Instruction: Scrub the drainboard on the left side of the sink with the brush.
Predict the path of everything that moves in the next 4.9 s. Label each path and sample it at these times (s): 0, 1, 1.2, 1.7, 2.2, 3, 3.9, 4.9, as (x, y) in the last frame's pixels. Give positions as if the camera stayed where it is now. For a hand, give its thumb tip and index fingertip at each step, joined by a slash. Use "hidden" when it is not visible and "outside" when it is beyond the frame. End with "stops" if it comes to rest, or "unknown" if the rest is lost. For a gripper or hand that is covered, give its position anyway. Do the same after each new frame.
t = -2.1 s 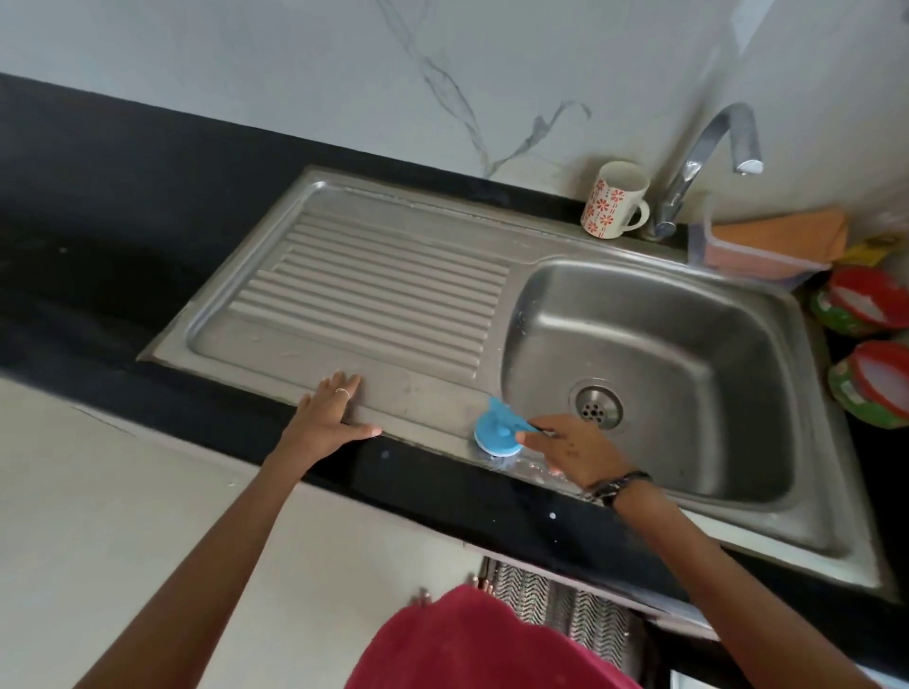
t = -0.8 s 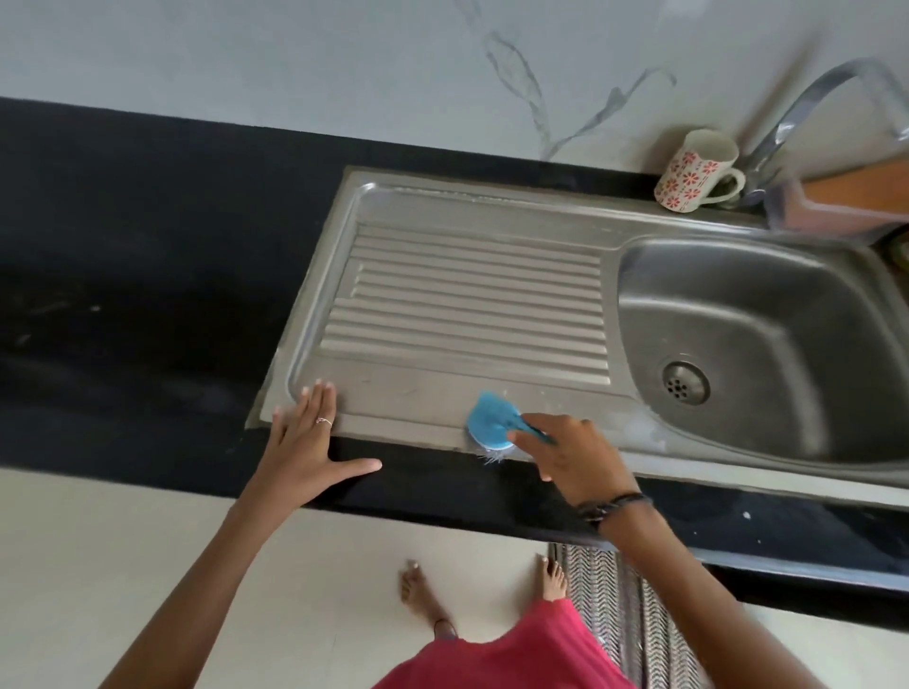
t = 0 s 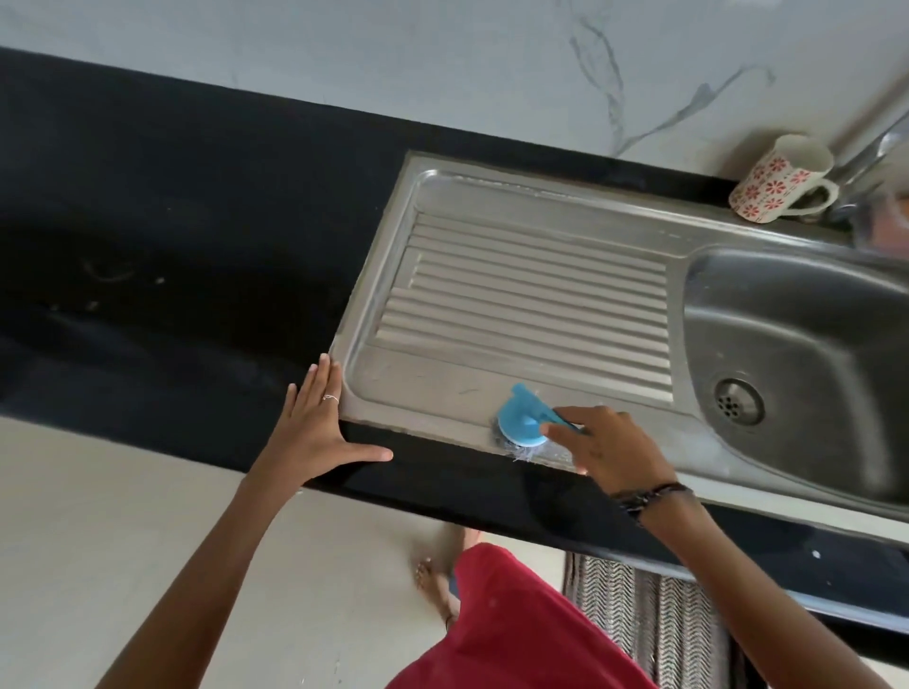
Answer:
blue dish brush: (527, 418) (356, 364) (357, 391) (345, 366) (385, 244) (392, 248) (422, 151) (531, 187)
left hand: (394, 449)/(334, 354) (322, 409)/(349, 316) (319, 412)/(348, 313) (314, 398)/(337, 294) (340, 352)/(353, 262) (362, 300)/(371, 219) (369, 288)/(385, 210) (542, 299)/(512, 245)
right hand: (536, 418)/(533, 411) (365, 368)/(374, 377) (353, 396)/(368, 394) (343, 375)/(359, 375) (395, 249)/(402, 269) (397, 249)/(406, 256) (430, 152)/(442, 165) (541, 194)/(554, 196)

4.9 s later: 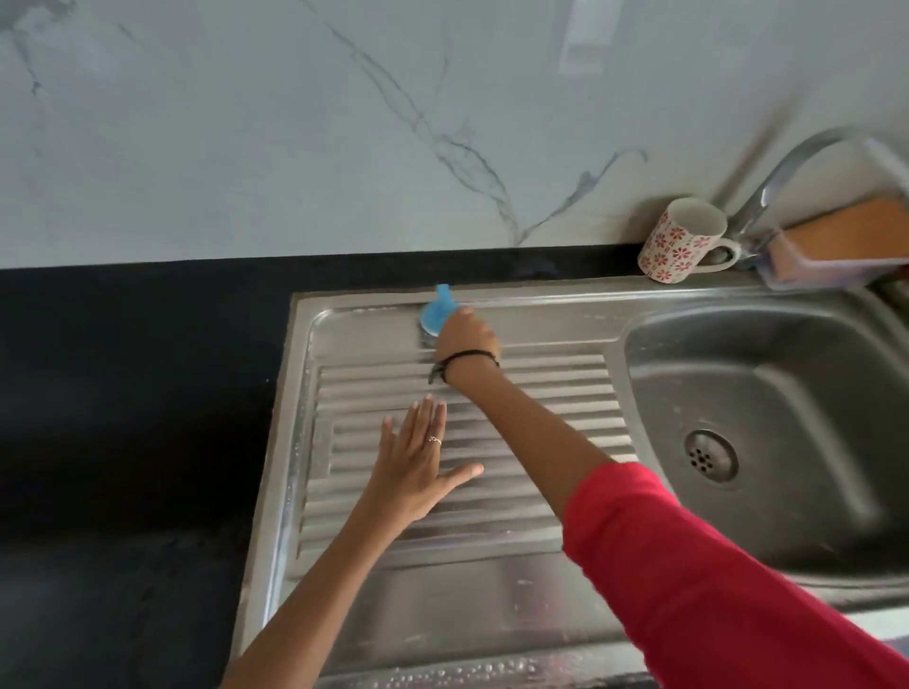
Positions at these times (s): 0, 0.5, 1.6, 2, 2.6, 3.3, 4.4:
blue dish brush: (439, 314) (606, 322) (369, 344) (312, 395) (463, 368) (501, 365) (629, 364)
left hand: (489, 461)/(436, 390) (554, 458)/(523, 403) (360, 494)/(327, 427) (297, 517)/(270, 440) (294, 525)/(270, 443) (399, 518)/(363, 439) (557, 511)/(518, 435)
right hand: (453, 322)/(467, 316) (631, 333)/(633, 335) (382, 351)/(389, 353) (338, 407)/(347, 402) (473, 379)/(488, 385) (516, 368)/(528, 370) (663, 379)/(659, 377)

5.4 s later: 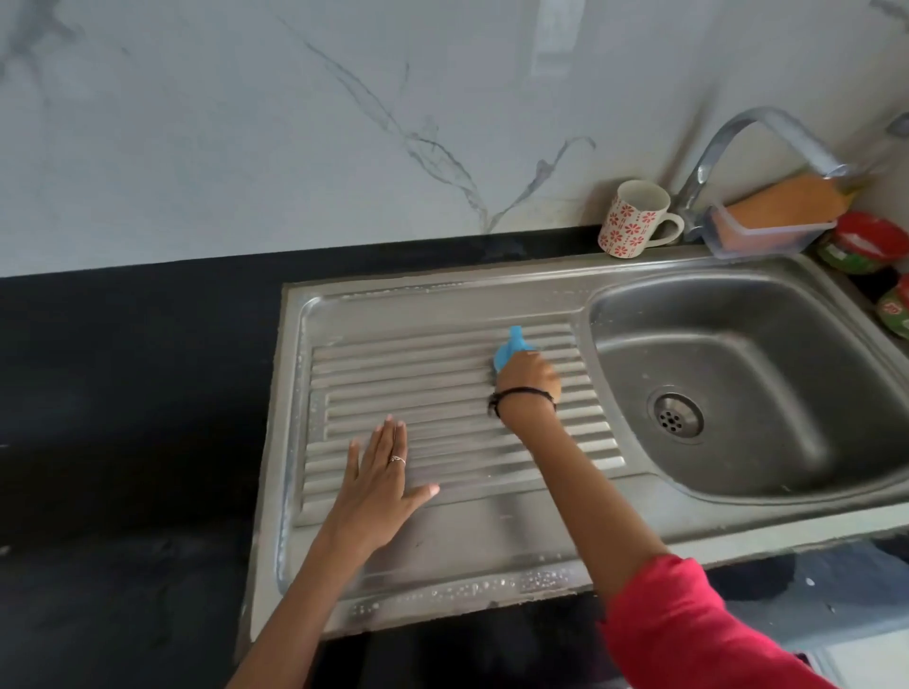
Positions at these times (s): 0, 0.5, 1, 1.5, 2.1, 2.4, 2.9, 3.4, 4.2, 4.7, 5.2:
blue dish brush: (511, 352) (492, 360) (310, 405) (317, 414) (433, 415) (582, 398) (615, 400) (631, 395) (612, 524) (625, 420) (583, 416)
left hand: (436, 477)/(399, 415) (366, 489)/(335, 423) (310, 533)/(284, 460) (309, 541)/(285, 462) (388, 524)/(355, 450) (465, 532)/(416, 459) (533, 539)/(484, 468) (562, 540)/(516, 467) (541, 545)/(496, 471) (526, 541)/(485, 468) (473, 539)/(439, 464)
right hand: (528, 357)/(535, 360) (507, 367)/(514, 369) (333, 408)/(343, 402) (343, 417)/(353, 411) (463, 425)/(468, 416) (610, 410)/(612, 405) (652, 416)/(648, 411) (668, 408)/(662, 404) (660, 541)/(650, 519) (661, 443)/(656, 437) (613, 431)/(615, 422)

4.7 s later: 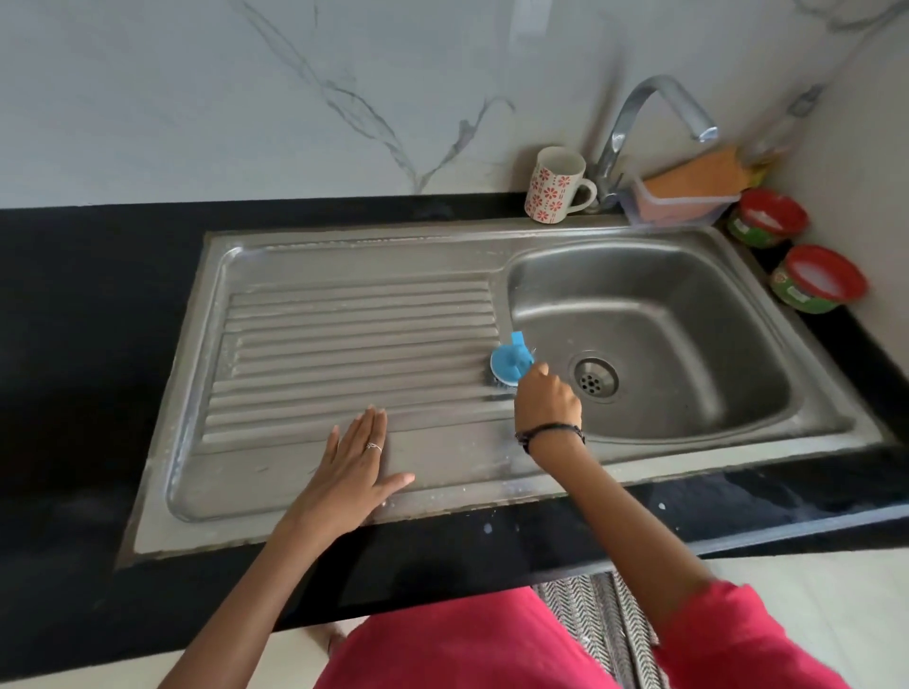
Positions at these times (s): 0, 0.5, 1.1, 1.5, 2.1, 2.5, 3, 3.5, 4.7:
blue dish brush: (513, 362) (476, 358) (453, 369) (274, 387) (254, 394) (218, 419) (417, 395) (385, 407) (407, 422)
left hand: (409, 467)/(378, 402) (358, 464)/(334, 397) (300, 469)/(282, 398) (227, 479)/(211, 406) (199, 491)/(172, 407) (176, 509)/(147, 411) (213, 507)/(190, 413) (282, 502)/(251, 414) (271, 537)/(222, 455)
right hand: (540, 381)/(542, 379) (498, 370)/(507, 365) (474, 387)/(488, 383) (292, 404)/(312, 391) (269, 413)/(293, 399) (240, 433)/(255, 421) (433, 416)/(449, 414) (411, 422)/(425, 409) (426, 440)/(438, 426)

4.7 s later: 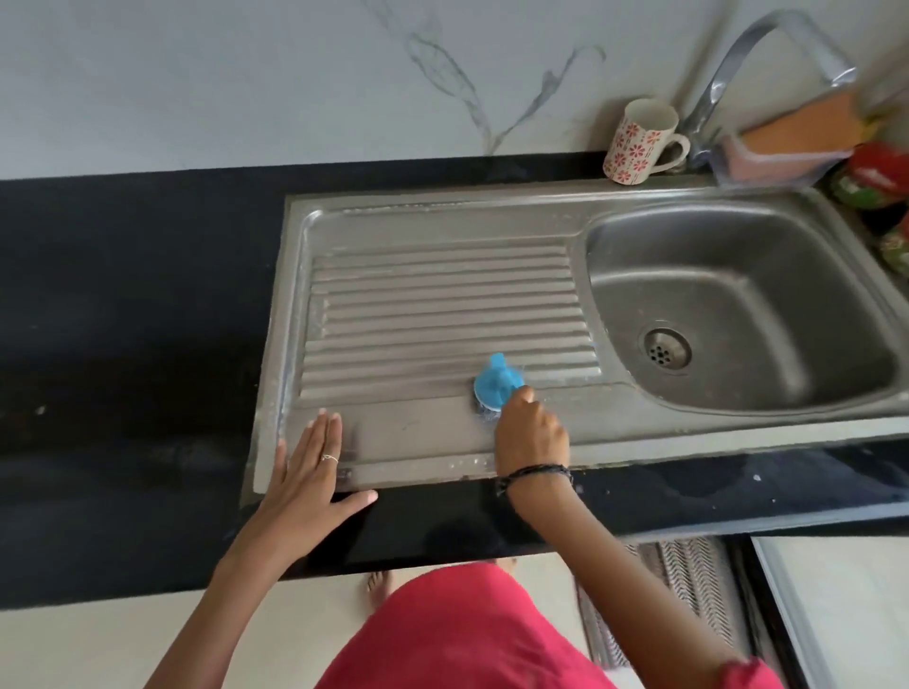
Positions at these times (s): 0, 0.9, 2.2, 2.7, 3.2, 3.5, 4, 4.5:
blue dish brush: (498, 385) (306, 401) (341, 437) (537, 422) (734, 402) (765, 399) (793, 393) (830, 383)
left hand: (375, 486)/(330, 409) (276, 508)/(248, 426) (313, 498)/(278, 418) (482, 496)/(455, 410) (634, 480)/(599, 393) (681, 460)/(635, 365) (796, 431)/(731, 345) (813, 414)/(766, 325)
right hand: (520, 402)/(527, 390) (321, 422)/(342, 405) (358, 474)/(368, 463) (562, 445)/(567, 431) (748, 432)/(754, 425) (804, 422)/(801, 412) (835, 417)/(829, 406) (878, 399)/(865, 389)

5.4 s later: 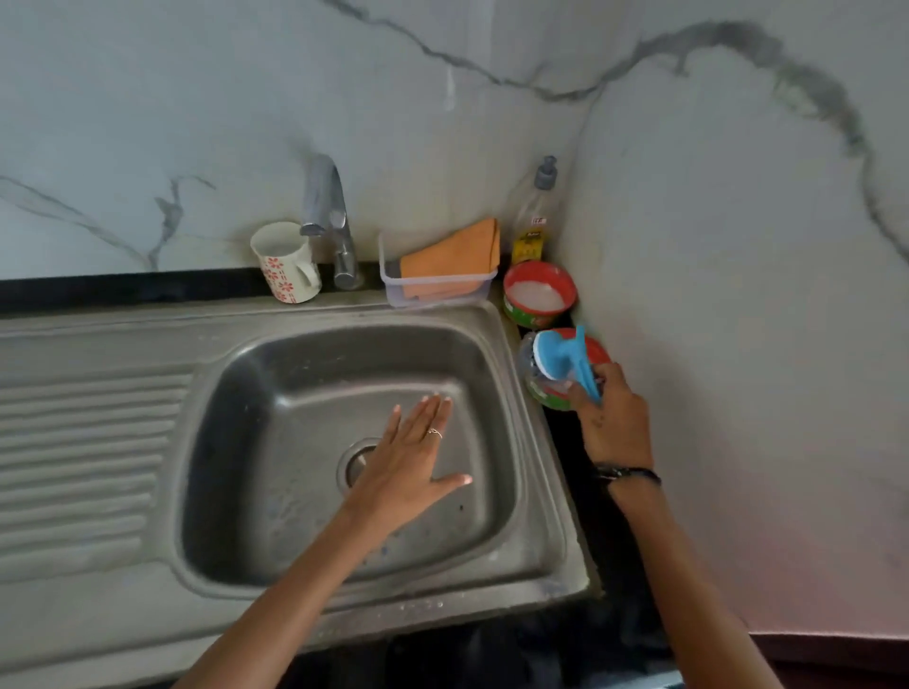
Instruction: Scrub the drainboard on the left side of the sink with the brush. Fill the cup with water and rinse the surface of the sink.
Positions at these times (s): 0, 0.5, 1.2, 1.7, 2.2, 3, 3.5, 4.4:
blue dish brush: (565, 357) (594, 370) (596, 446) (602, 448) (602, 448) hidden hidden hidden
white mug with red flowers: (286, 264) (286, 264) (286, 264) (286, 264) (286, 264) (271, 278) (43, 349) outside
left hand: (477, 468)/(444, 384) (524, 430)/(504, 351) (542, 502)/(516, 406) (494, 454)/(497, 410) (265, 387)/(256, 343) (97, 382)/(99, 344) outside outside
right hand: (572, 383)/(585, 366) (608, 388)/(611, 419) (610, 486)/(623, 466) (547, 430)/(536, 419) (299, 319)/(299, 318) (257, 262)/(290, 274) (19, 319)/(46, 318) outside

